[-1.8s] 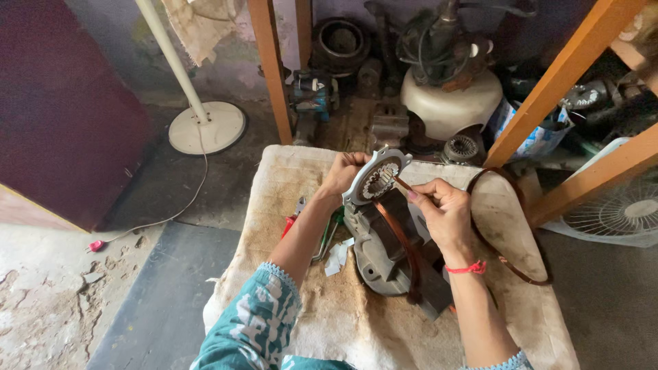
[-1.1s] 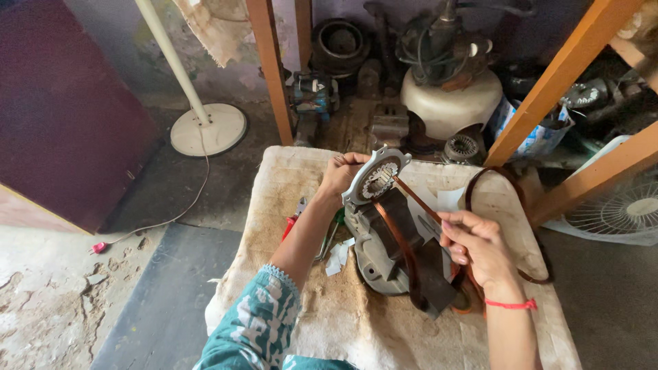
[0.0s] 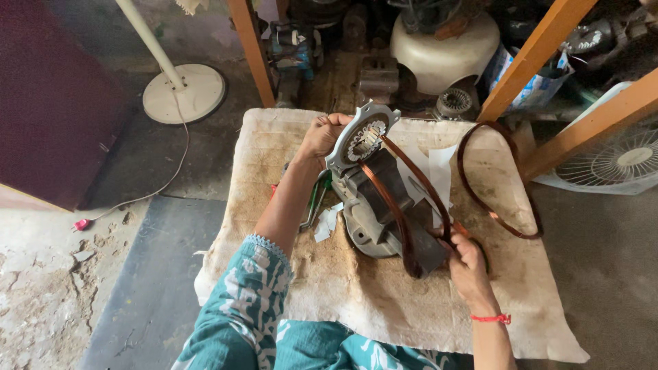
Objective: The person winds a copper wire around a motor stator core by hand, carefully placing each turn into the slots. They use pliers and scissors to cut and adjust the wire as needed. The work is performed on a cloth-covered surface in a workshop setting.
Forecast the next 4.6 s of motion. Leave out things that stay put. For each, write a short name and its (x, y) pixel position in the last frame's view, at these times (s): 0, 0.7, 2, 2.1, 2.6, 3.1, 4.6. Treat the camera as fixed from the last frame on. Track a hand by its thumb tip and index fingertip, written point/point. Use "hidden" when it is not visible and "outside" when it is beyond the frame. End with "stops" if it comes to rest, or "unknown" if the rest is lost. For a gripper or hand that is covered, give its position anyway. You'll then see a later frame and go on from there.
copper wire coil threaded through stator: (398, 216) (397, 216) (407, 208) (406, 208) (407, 205) (402, 208) (380, 181)
bunch of white insulation paper pieces: (327, 222) (327, 222) (327, 222) (327, 222) (327, 222) (327, 222) (324, 209)
left hand: (355, 126)/(355, 121) (354, 128)/(356, 121) (356, 128)/(359, 121) (357, 128)/(360, 121) (357, 125)/(360, 122) (352, 132)/(354, 125) (320, 209)/(317, 204)
right hand: (444, 249)/(433, 233) (450, 270)/(445, 258) (481, 246)/(485, 233) (515, 230)/(533, 200) (396, 138)/(396, 132) (400, 141)/(397, 147) (329, 215)/(334, 210)

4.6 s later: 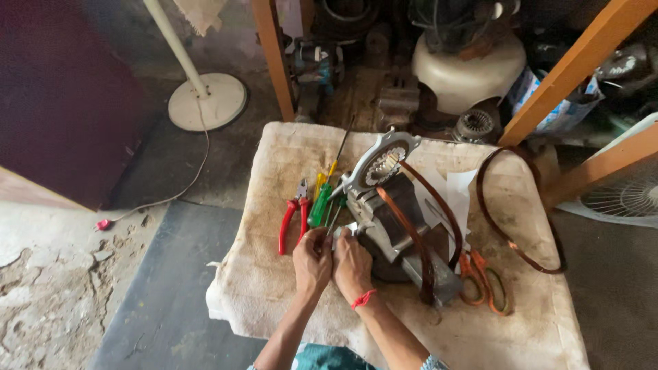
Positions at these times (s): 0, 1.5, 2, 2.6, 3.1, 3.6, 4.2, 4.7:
small white insulation paper strip: (338, 232) (344, 231) (370, 238) (403, 166) (394, 165) (395, 164) (394, 163) (390, 162)
left hand: (328, 234)/(325, 229) (337, 234)/(342, 243) (368, 224)/(371, 227) (353, 235)/(352, 240) (349, 244)/(346, 244) stops
right hand: (338, 240)/(343, 235) (348, 254)/(349, 236) (381, 237)/(378, 223) (409, 173)/(415, 174) (400, 170)/(408, 175) (400, 168)/(408, 166) (399, 172)/(405, 168) (396, 168)/(399, 170)

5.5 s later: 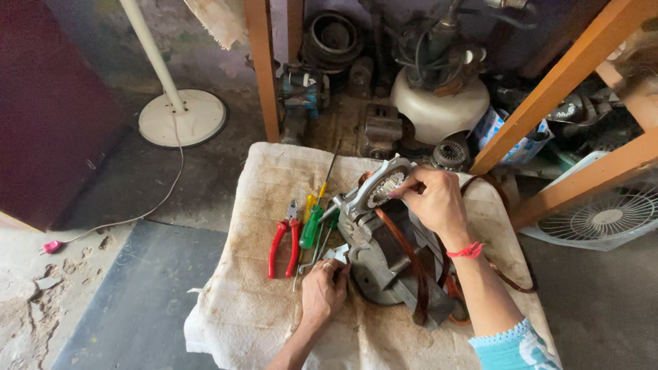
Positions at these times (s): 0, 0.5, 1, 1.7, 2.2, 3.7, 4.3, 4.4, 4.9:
left hand: (347, 268)/(343, 269) (308, 217)/(315, 224) (373, 171)/(378, 168) (375, 175)/(378, 171) (379, 165)/(386, 162) (385, 177)/(390, 174) stops
right hand: (399, 190)/(396, 183) (407, 189)/(425, 151) (403, 190)/(395, 154) (399, 185)/(399, 161) (397, 198)/(397, 152) (406, 188)/(403, 149) stops

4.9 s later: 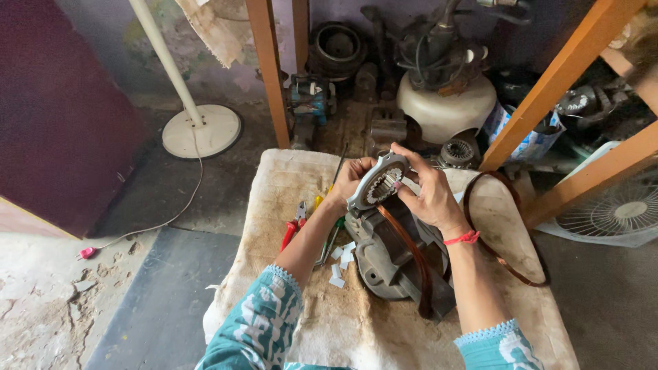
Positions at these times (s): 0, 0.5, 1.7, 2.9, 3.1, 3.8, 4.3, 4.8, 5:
copper wire coil threaded through stator: (413, 249) (413, 249) (406, 258) (419, 258) (407, 255) (394, 255) (396, 254) (397, 254) (399, 260)
left hand: (385, 179)/(386, 174) (384, 177)/(385, 174) (370, 179)/(372, 174) (434, 271)/(440, 262) (415, 261)/(427, 280) (402, 259)/(412, 284) (402, 260)/(412, 284) (402, 275)/(418, 300) (406, 275)/(419, 298)
right hand: (397, 183)/(395, 144) (398, 183)/(399, 143) (453, 245)/(442, 236) (505, 315)/(498, 325) (503, 306)/(484, 305) (489, 265)/(473, 268) (436, 229)/(434, 243) (445, 258)/(451, 278) (438, 263)/(453, 282)

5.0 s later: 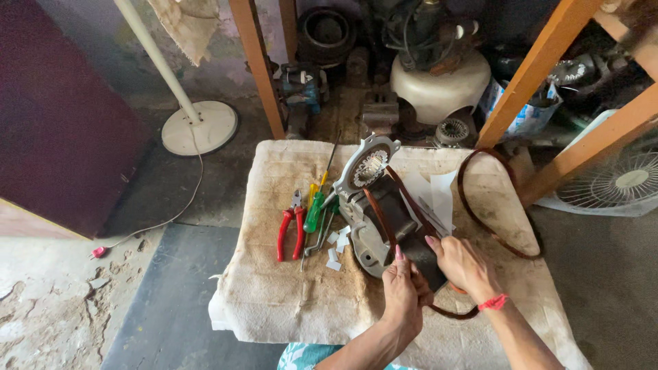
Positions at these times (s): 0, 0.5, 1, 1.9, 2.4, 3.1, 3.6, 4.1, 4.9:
copper wire coil threaded through stator: (391, 236) (396, 234) (393, 226) (382, 211) stops
left hand: (396, 251)/(410, 272) (410, 255)/(427, 279) (338, 227)/(337, 216) (319, 108)/(320, 102) (349, 161)/(355, 148) (349, 163)/(357, 155) (347, 160)/(354, 153) (346, 155)/(353, 150) (328, 139)/(334, 136)
right hand: (431, 238)/(448, 256) (434, 239)/(446, 254) (404, 211)/(417, 191) (364, 206)/(381, 192) stops

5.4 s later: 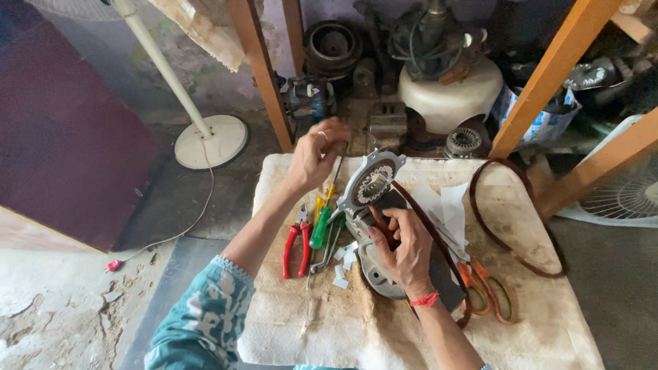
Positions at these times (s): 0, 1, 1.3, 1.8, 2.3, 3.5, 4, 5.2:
copper wire coil threaded through stator: (387, 233) (388, 232) (388, 232) (389, 233) (394, 245) (427, 223) stops
left hand: (333, 152)/(344, 136) (367, 171)/(368, 165) (366, 173)/(365, 167) (369, 172)/(370, 166) (366, 176)/(369, 168) (316, 204)/(314, 204) stops
right hand: (368, 226)/(386, 214) (368, 226)/(387, 212) (367, 228)/(387, 211) (368, 228)/(387, 212) (397, 192)/(393, 175) (367, 217)/(371, 197) (371, 215)/(373, 197) (372, 212)/(376, 193)

